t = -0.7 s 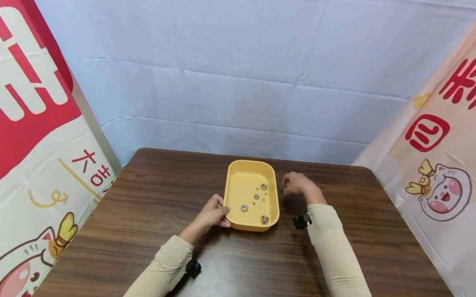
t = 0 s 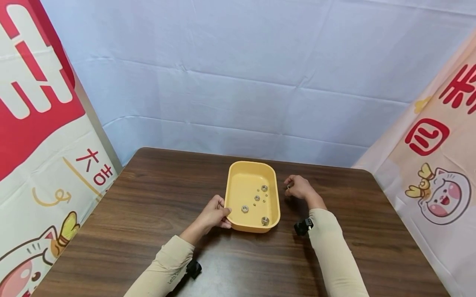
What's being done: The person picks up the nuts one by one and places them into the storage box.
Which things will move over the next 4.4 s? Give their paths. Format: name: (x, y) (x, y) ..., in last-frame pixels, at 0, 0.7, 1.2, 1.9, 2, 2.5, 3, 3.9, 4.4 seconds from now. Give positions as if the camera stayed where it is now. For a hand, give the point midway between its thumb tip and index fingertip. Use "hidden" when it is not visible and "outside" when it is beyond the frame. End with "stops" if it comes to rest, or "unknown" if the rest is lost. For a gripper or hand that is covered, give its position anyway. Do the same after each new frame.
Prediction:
silver metal nut: (288, 186) (289, 187) (289, 186) (288, 189) (288, 190) (288, 189) (289, 191) (282, 188) (270, 190)
right hand: (291, 188) (295, 188) (294, 188) (294, 189) (293, 189) (294, 190) (295, 191) (286, 188) (276, 191)

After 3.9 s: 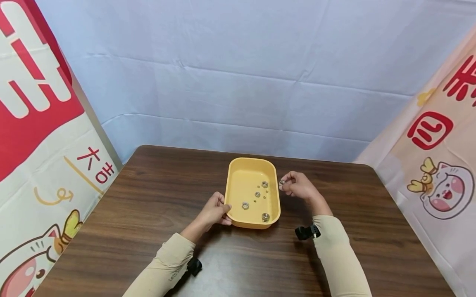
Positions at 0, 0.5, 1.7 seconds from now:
silver metal nut: (282, 184) (271, 187) (261, 188)
right hand: (287, 185) (276, 188) (270, 187)

